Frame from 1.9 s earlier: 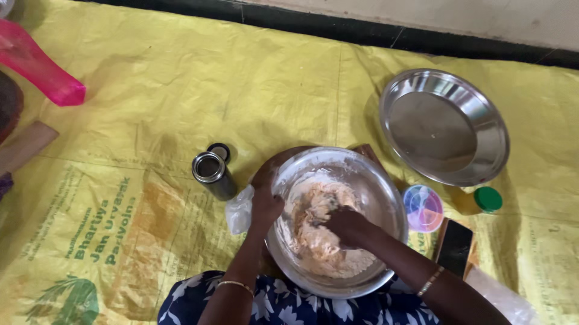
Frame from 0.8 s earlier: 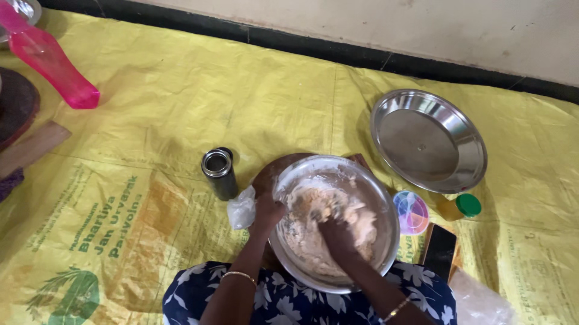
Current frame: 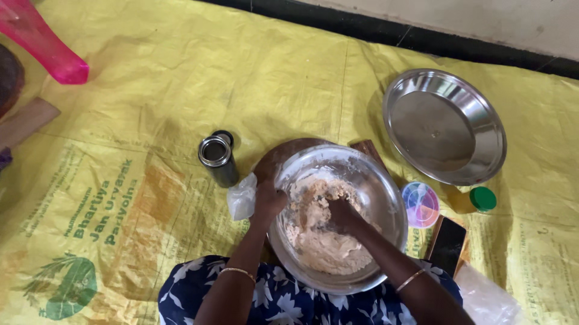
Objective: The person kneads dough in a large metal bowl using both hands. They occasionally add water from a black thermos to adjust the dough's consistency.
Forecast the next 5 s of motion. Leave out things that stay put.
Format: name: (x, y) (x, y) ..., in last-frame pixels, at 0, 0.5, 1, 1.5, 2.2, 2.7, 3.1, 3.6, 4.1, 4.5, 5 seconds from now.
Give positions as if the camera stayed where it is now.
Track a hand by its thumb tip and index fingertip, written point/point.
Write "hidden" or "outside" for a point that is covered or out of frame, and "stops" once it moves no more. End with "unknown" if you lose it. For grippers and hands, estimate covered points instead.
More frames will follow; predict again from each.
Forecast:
pale orange dough: (326, 225) (327, 225) (328, 219) (327, 219) (329, 219) (335, 211) (332, 213) (331, 220) (332, 216) (329, 206) (332, 214)
right hand: (326, 223)/(322, 200) (319, 206)/(326, 196) (326, 193)/(335, 188) (358, 249)/(358, 239) (312, 205)/(326, 197) (349, 230)/(357, 221) (350, 207)/(352, 188) (329, 231)/(323, 216) (319, 193)/(321, 188) (337, 199)/(341, 179) (379, 227)/(373, 214)

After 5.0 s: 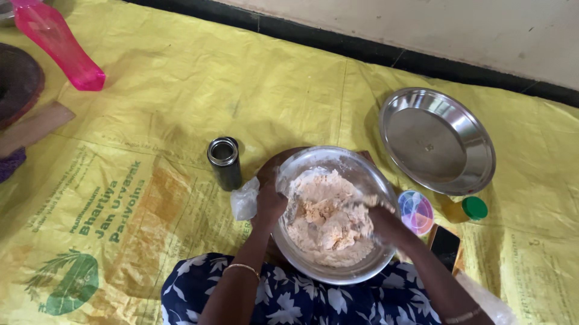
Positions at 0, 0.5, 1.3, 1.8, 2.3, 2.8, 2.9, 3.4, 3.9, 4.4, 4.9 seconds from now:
left hand: (279, 193)/(275, 169) (280, 193)/(277, 168) (282, 193)/(276, 163) (282, 192)/(278, 166) (284, 193)/(281, 169) (287, 190)/(279, 165) (284, 191)/(281, 167) (285, 191)/(282, 168) (285, 194)/(280, 171) (287, 186)/(283, 162) (351, 231)/(361, 222)
right hand: (373, 229)/(367, 217) (333, 219)/(320, 198) (321, 217)/(328, 205) (337, 221)/(336, 213) (304, 220)/(311, 212) (330, 218)/(332, 200) (342, 235)/(342, 218) (314, 215)/(320, 205) (331, 199)/(338, 188) (354, 203)/(349, 187) (346, 189)/(342, 183)

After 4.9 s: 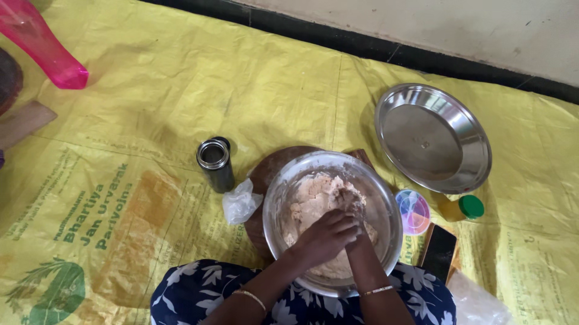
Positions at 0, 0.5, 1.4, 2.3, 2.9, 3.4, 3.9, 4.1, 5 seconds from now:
left hand: (348, 239)/(359, 229) (344, 225)/(337, 215) (318, 207)/(318, 202) (304, 198)/(307, 189) (300, 191)/(303, 181) (282, 194)/(277, 171) stops
right hand: (342, 191)/(338, 184) (347, 191)/(339, 187) (344, 198)/(342, 190) (330, 211)/(332, 197) (325, 219)/(338, 201) (329, 238)/(328, 227) (320, 195)/(324, 192) (324, 196)/(331, 191) (340, 247)/(349, 225)

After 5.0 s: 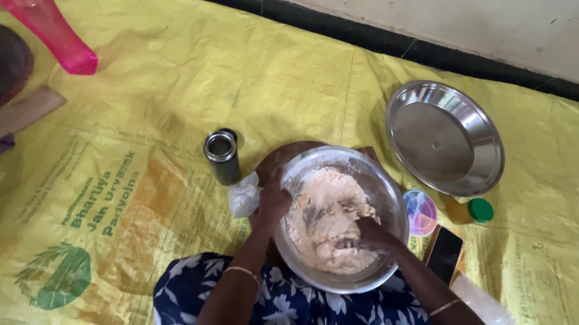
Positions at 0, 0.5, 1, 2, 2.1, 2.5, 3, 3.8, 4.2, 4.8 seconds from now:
right hand: (343, 244)/(352, 222) (322, 211)/(324, 204) (332, 203)/(342, 190) (320, 243)/(321, 232) (317, 238)/(321, 230) (317, 209)/(324, 204) (350, 250)/(350, 242) (331, 245)/(322, 229) (315, 216)/(321, 212) (335, 230)/(347, 227)

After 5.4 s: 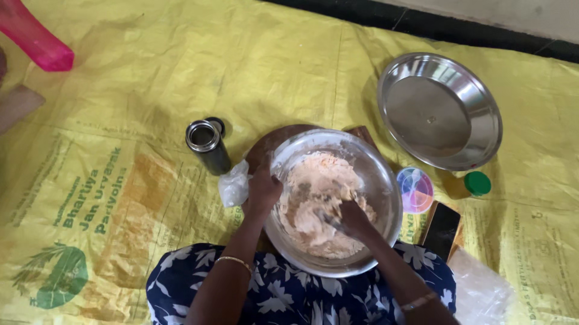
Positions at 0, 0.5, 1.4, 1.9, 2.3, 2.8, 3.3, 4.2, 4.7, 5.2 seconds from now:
right hand: (326, 220)/(340, 215) (336, 222)/(336, 213) (339, 236)/(337, 225) (314, 214)/(316, 206) (316, 190)/(318, 189) (344, 211)/(339, 199) (318, 219)/(320, 212) (315, 202)/(316, 200) (331, 217)/(334, 202) (341, 212)/(351, 207)

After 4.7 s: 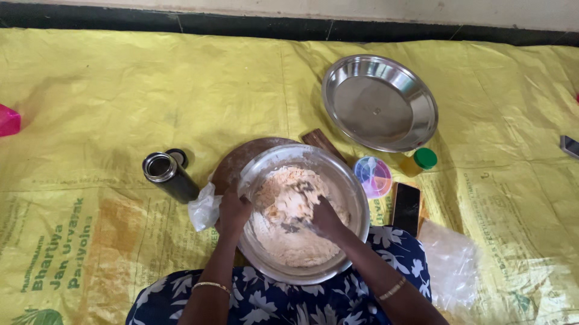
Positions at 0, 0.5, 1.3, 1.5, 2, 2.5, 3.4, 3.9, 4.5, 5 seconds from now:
large steel mixing bowl: (302, 214) (301, 213) (306, 210) (306, 212) (305, 215) (306, 215) (304, 206) (297, 196) (302, 201) (303, 212)
left hand: (244, 198)/(236, 176) (242, 198)/(235, 175) (246, 199)/(237, 175) (246, 199)/(237, 176) (251, 200)/(237, 179) (246, 197)/(236, 179) (244, 194)/(235, 174) (246, 203)/(222, 188) (242, 208)/(221, 189) (247, 192)/(238, 168)
right hand: (299, 221)/(300, 206) (310, 214)/(319, 208) (295, 224)/(296, 212) (293, 216)/(298, 209) (282, 224)/(286, 212) (310, 201)/(319, 192) (276, 196)/(288, 192) (303, 204)/(299, 194) (318, 201)/(314, 194) (286, 213)/(290, 208)

